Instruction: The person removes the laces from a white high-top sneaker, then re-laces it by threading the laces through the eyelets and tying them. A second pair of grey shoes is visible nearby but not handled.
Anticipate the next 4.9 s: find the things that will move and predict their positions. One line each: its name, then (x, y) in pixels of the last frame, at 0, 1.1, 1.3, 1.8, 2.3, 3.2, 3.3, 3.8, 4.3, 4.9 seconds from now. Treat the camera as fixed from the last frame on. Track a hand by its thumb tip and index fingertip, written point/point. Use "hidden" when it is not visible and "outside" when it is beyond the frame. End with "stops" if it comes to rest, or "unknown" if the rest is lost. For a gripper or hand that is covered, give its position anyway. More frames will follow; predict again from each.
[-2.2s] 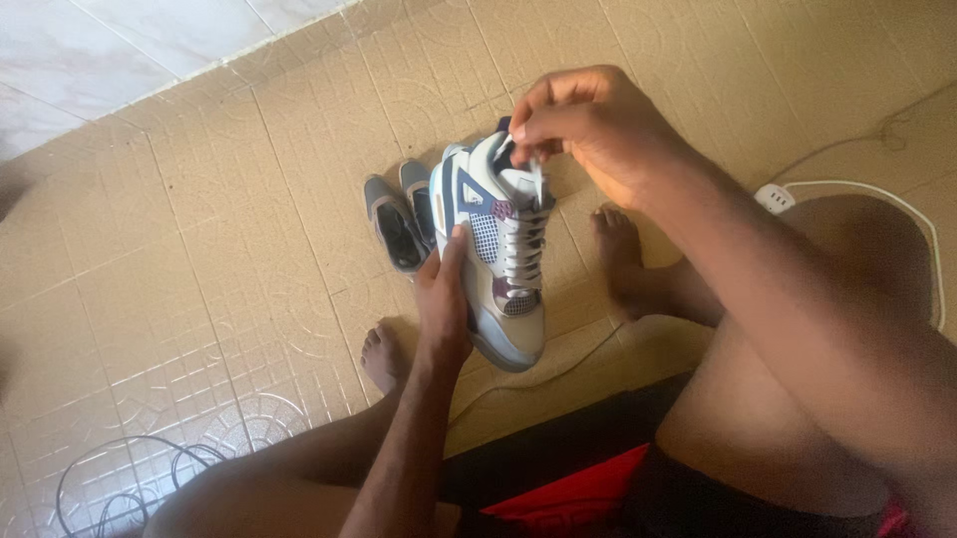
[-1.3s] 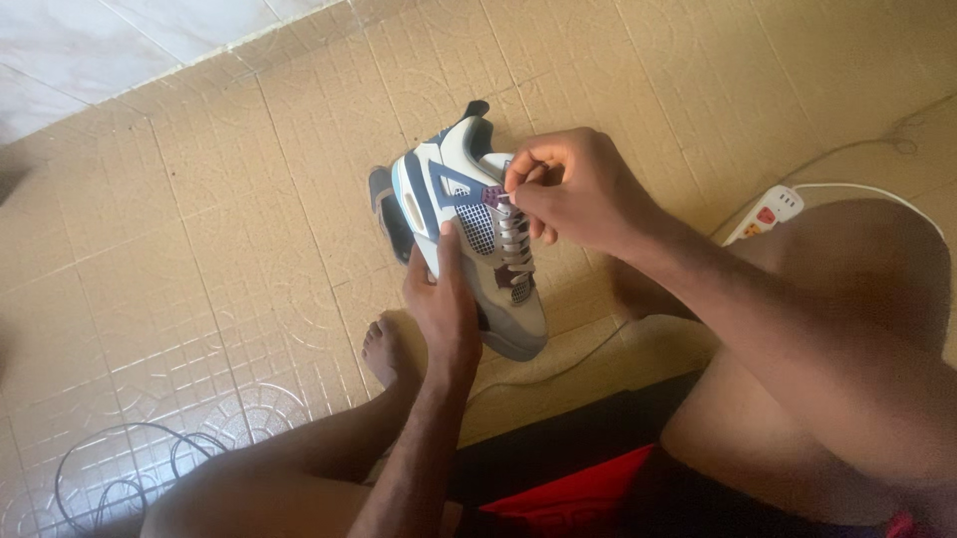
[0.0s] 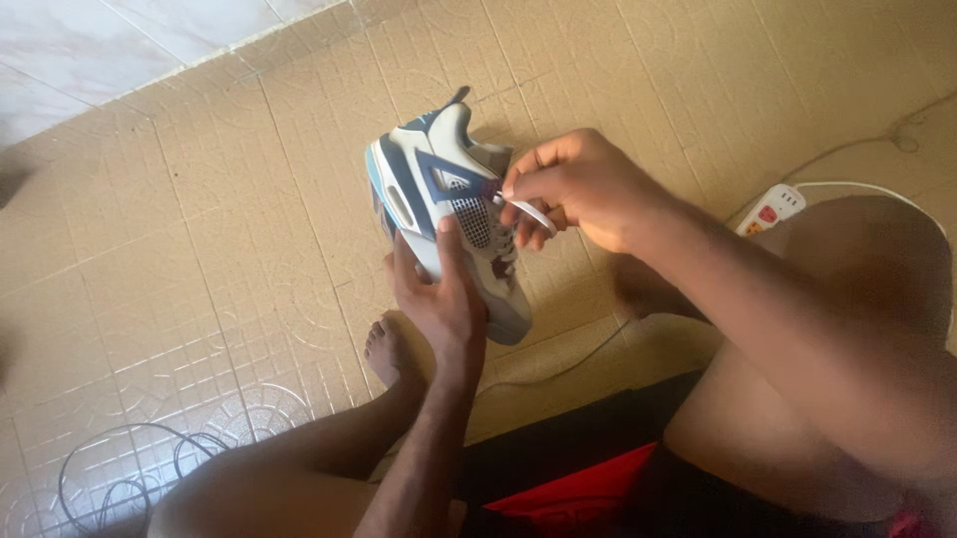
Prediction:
white high-top sneaker with laces: (452, 217) (495, 232) (494, 224) (485, 233) (481, 222) (484, 219) (484, 219) (488, 224) (489, 226) (476, 272)
left hand: (447, 228)/(424, 223) (434, 226)/(473, 223) (408, 236)/(420, 230) (435, 245)/(439, 241) (438, 248)/(438, 238) (437, 246)/(446, 251) (436, 245)/(446, 249) (448, 239)/(456, 227) (459, 246)/(466, 236) (418, 236)/(421, 236)
right hand: (511, 188)/(510, 198) (505, 191)/(471, 179) (494, 210)/(488, 167) (481, 235)/(490, 157) (469, 235)/(486, 146) (468, 246)/(494, 161) (474, 242)/(494, 154) (471, 243)/(490, 166) (471, 254)/(496, 158) (483, 322)/(464, 200)

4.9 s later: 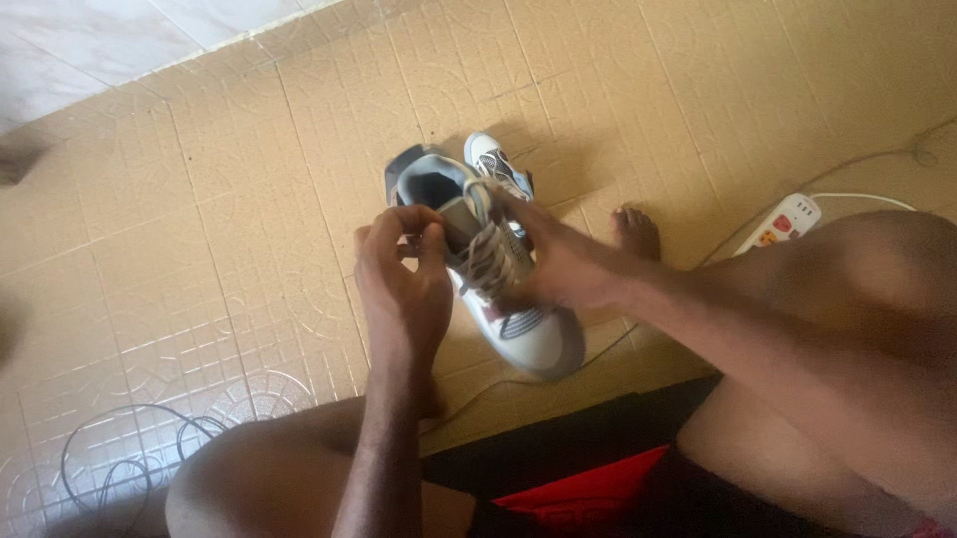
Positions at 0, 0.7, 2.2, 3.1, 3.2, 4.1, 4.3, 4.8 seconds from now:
white high-top sneaker with laces: (489, 266) (485, 271) (499, 248) (502, 254) (502, 258) (498, 271) (497, 264) (497, 259)
left hand: (433, 228)/(436, 228) (315, 199)/(314, 191) (460, 225)/(456, 231) (450, 243)/(455, 238) (454, 245)/(455, 229) (445, 225)/(452, 240) (419, 233)/(442, 232) (442, 249)/(446, 236)
right hand: (495, 316)/(479, 194) (496, 327)/(452, 209) (501, 278)/(484, 175) (515, 292)/(498, 190) (514, 291)/(499, 192) (501, 318)/(470, 230) (505, 310)/(481, 212) (507, 298)/(497, 200)

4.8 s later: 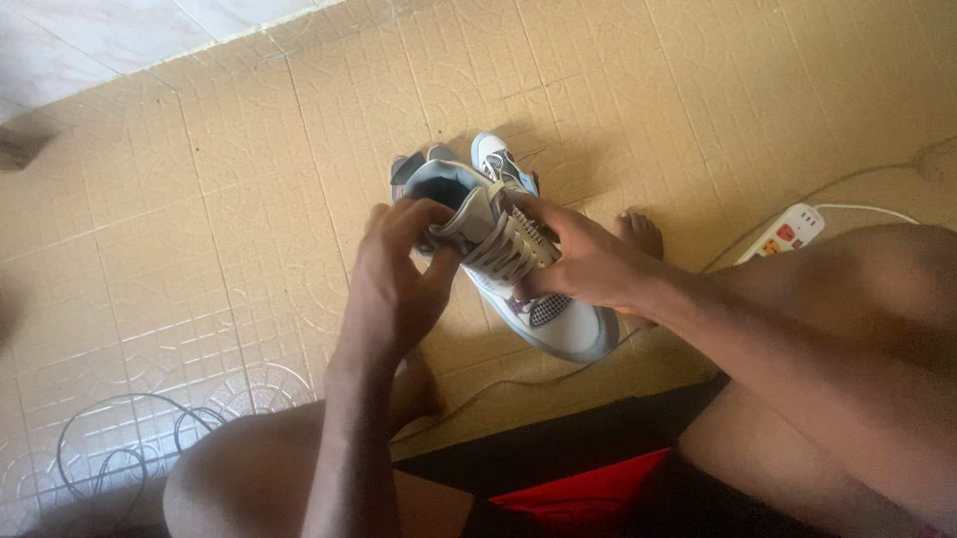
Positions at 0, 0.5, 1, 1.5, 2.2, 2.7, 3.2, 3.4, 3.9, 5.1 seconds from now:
left hand: (452, 247)/(456, 234) (450, 255)/(455, 232) (425, 264)/(449, 241) (443, 250)/(460, 255) (409, 222)/(415, 216) (480, 228)/(471, 221) (441, 199)/(440, 210) (433, 182)/(435, 180) (455, 218)/(467, 220) (444, 214)/(429, 212)
right hand: (514, 298)/(506, 200) (514, 310)/(490, 207) (513, 316)/(481, 213) (517, 311)/(485, 203) (518, 310)/(483, 208) (525, 307)/(492, 212) (525, 308)/(490, 219) (522, 298)/(485, 207) (528, 281)/(509, 193) (529, 289)/(493, 198)

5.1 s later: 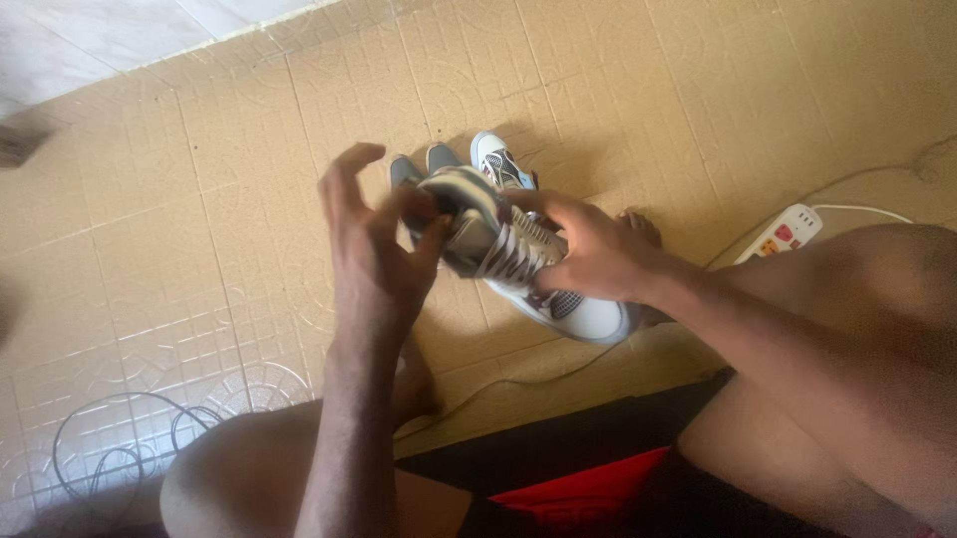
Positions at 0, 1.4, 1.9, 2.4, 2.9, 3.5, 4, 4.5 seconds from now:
white high-top sneaker with laces: (513, 251) (510, 262) (494, 256) (487, 233) (496, 211) (570, 177) (558, 152) (575, 162)
left hand: (445, 211)/(430, 209) (430, 230)/(425, 231) (450, 217)/(458, 237) (404, 221)/(421, 229) (468, 271)/(473, 267) (541, 240)/(553, 244) (541, 247)/(548, 238) (533, 256)/(537, 256)
right hand: (530, 287)/(495, 195) (543, 299)/(498, 211) (533, 312)/(501, 206) (569, 174)/(570, 151) (505, 313)/(529, 287) (554, 260)/(576, 280) (567, 230)/(589, 222) (584, 266)/(595, 260)

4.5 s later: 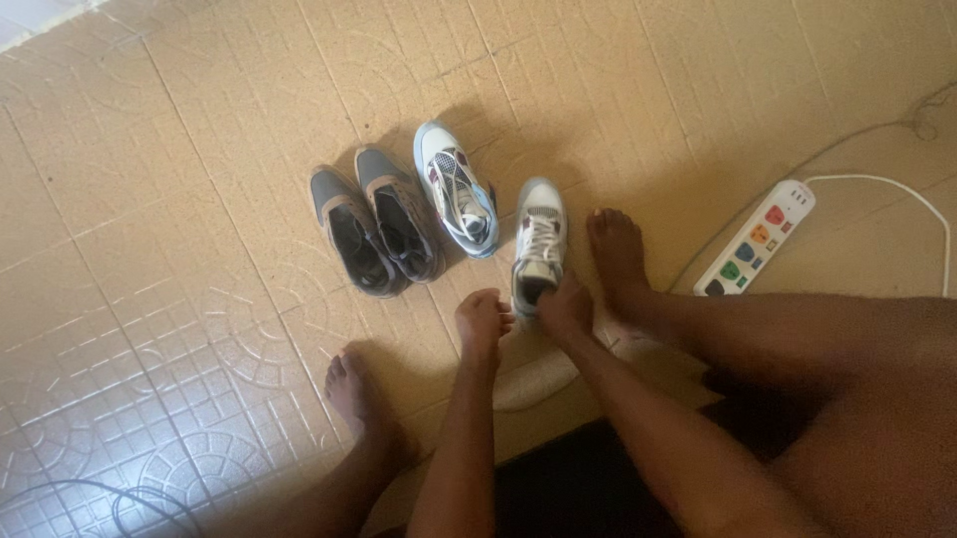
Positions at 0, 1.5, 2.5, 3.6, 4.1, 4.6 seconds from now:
white high-top sneaker with laces: (538, 247) (552, 221) stops
white high-top sneaker with laces: (456, 190) (456, 237) (450, 242) (486, 258) (487, 271) (487, 266)
left hand: (495, 296)/(499, 292) (456, 293)/(457, 289) (490, 282)/(451, 267) (476, 315)/(462, 296) (490, 282)/(511, 294) (437, 274)/(454, 277)
right hand: (550, 294)/(561, 282) (494, 262)/(492, 270) (515, 270)/(523, 260) (497, 300)/(496, 301) (519, 247)/(513, 249) (513, 309)/(497, 305)

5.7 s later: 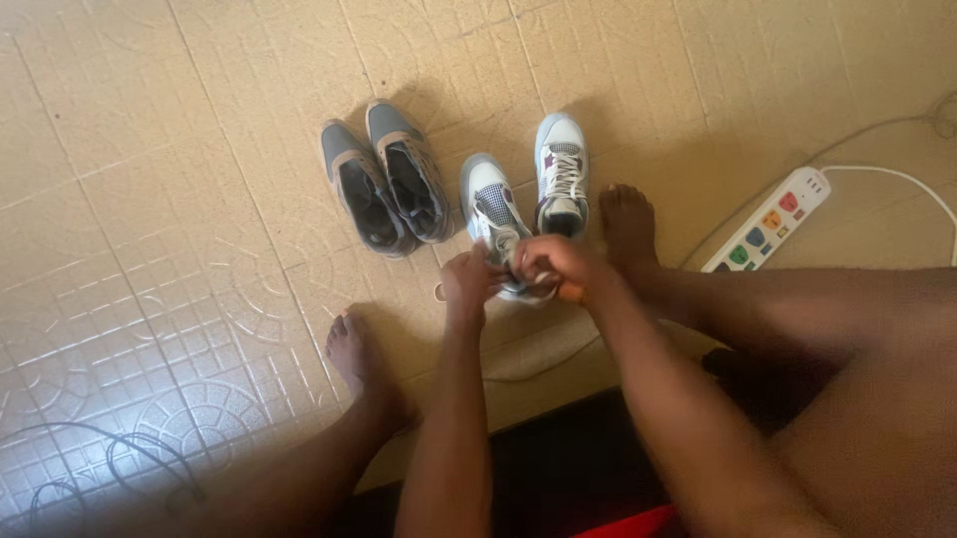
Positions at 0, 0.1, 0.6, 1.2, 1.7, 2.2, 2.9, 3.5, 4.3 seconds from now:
white high-top sneaker with laces: (498, 221) (498, 225) (501, 224) (501, 223) (506, 224) (503, 218) (511, 223) (511, 230) (504, 244)
left hand: (481, 248)/(491, 258) (490, 243)/(497, 256) (499, 259)/(514, 251) (493, 256)/(488, 245) (489, 203)/(496, 222) (504, 215)/(512, 224) (492, 213)/(501, 226) (505, 201)/(505, 204) (515, 227)/(511, 229)
right hand: (530, 260)/(530, 266) (524, 279)/(523, 284) (533, 239)/(521, 246) (496, 274)/(498, 282) (512, 205)/(509, 205) (515, 221)/(513, 221) (530, 171)/(524, 164) (530, 197)/(532, 192) (511, 218)/(510, 215)

